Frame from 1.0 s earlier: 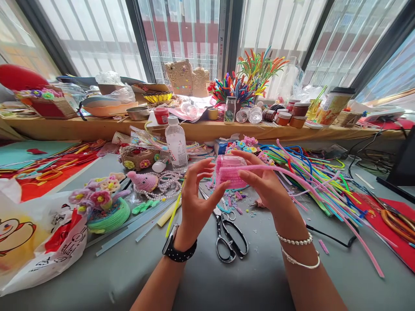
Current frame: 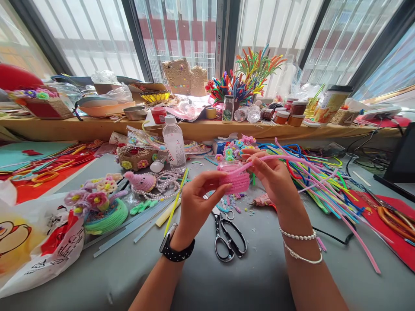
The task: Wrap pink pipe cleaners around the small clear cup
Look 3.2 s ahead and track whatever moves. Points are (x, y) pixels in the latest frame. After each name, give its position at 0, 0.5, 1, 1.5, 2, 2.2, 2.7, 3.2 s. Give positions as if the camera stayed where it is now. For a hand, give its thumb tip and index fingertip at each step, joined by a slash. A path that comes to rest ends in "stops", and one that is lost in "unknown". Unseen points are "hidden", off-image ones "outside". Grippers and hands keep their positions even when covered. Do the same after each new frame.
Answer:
small clear cup wrapped in pink pipe cleaner: (236, 177) (233, 180) (217, 170) (215, 167) (225, 169) (230, 172) (235, 175) (235, 175)
pink hot glue gun: (265, 201) (265, 201) (273, 200) (276, 196) (292, 165) (291, 166) (286, 170) (287, 171)
left hand: (230, 186)/(227, 177) (228, 179)/(225, 173) (209, 168)/(204, 163) (205, 168)/(198, 163) (222, 178)/(215, 171) (229, 184)/(224, 176) (239, 191)/(238, 181) (239, 192)/(238, 183)
right hand: (251, 159)/(247, 161) (240, 157)/(239, 167) (269, 202)/(282, 209) (278, 204)/(283, 206) (287, 175)/(293, 175) (282, 176)/(295, 172) (276, 180)/(291, 176) (278, 182)/(293, 179)

